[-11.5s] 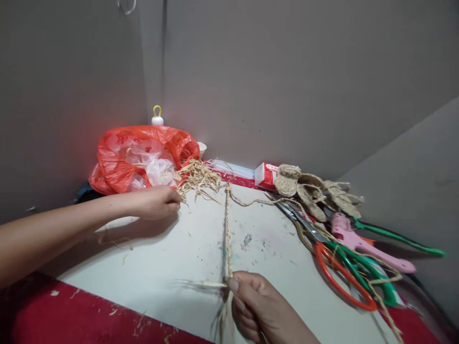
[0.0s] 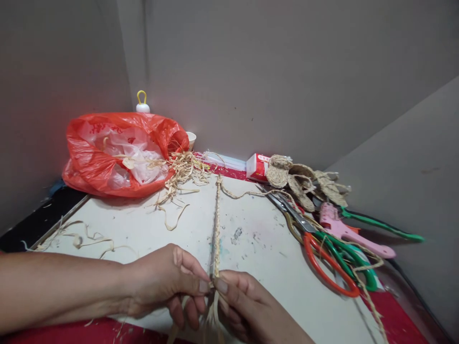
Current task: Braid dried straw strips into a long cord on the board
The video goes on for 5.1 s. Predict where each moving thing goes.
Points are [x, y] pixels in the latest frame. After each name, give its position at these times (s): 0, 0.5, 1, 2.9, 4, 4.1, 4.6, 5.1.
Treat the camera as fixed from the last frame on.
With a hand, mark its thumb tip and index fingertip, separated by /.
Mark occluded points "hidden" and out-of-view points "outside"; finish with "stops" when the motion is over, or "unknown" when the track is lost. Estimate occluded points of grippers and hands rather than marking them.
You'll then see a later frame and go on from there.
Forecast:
long dried straw strip: [174, 330] [152, 308] [133, 289] hidden [129, 342] outside [141, 319] [145, 336]
left hand: [216, 288]/[211, 286] [202, 289]/[202, 297] [201, 284]/[195, 284] [222, 331]/[218, 331] [207, 277]/[207, 300] [210, 287]/[206, 311] [212, 287]/[199, 301] [210, 289]/[196, 305]
right hand: [216, 276]/[223, 313] [207, 281]/[218, 318] [205, 279]/[219, 308] [202, 278]/[203, 303] [203, 281]/[204, 306] [202, 283]/[203, 305] [207, 291]/[208, 312] [213, 291]/[225, 318]

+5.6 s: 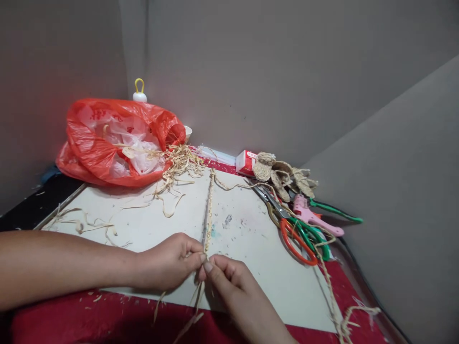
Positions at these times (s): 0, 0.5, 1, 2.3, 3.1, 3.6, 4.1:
left hand: [208, 261]/[203, 280] [212, 270]/[206, 287] [215, 268]/[204, 280] [193, 279]/[201, 282] [197, 269]/[200, 278] [197, 267]/[193, 272] [199, 266]/[195, 277]
right hand: [202, 259]/[202, 283] [204, 284]/[195, 274] [232, 300]/[224, 277] unknown

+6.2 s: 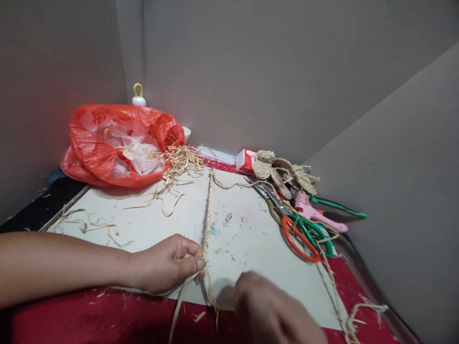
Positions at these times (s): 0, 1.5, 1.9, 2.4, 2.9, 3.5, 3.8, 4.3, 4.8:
curved dried straw strip: [171, 213] [170, 211] [164, 199] [181, 242] [179, 265] [169, 276] [158, 281] [139, 323] [135, 314]
left hand: [214, 264]/[202, 280] [180, 196]/[173, 200] [192, 187]/[185, 188] [204, 243]/[187, 249] [206, 263]/[194, 258] [196, 260]/[202, 263] [192, 256]/[199, 260] [198, 268]/[195, 267] [201, 276]/[206, 269]

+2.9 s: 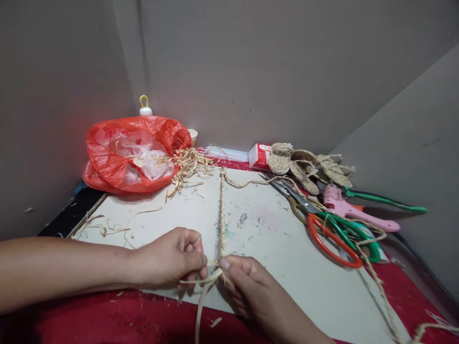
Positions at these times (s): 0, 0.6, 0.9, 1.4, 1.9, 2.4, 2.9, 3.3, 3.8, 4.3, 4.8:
curved dried straw strip: [191, 268] [182, 277] [171, 282] [154, 323] [150, 315] [146, 307] [142, 299] [137, 295] [172, 319] [157, 309] [161, 308]
left hand: [216, 266]/[204, 261] [206, 262]/[213, 265] [202, 259]/[210, 262] [209, 271]/[206, 269] [211, 279]/[218, 272] [210, 265]/[217, 236] [213, 271]/[213, 261] [206, 267]/[214, 250] [205, 266]/[207, 276] [217, 264]/[206, 282] [220, 258]/[207, 279]
right hand: [219, 256]/[233, 291] [215, 258]/[225, 292] [211, 260]/[220, 291] [206, 258]/[214, 288] [210, 264]/[221, 291] [211, 266]/[216, 286] [207, 265]/[207, 288] [208, 264]/[209, 286] stops

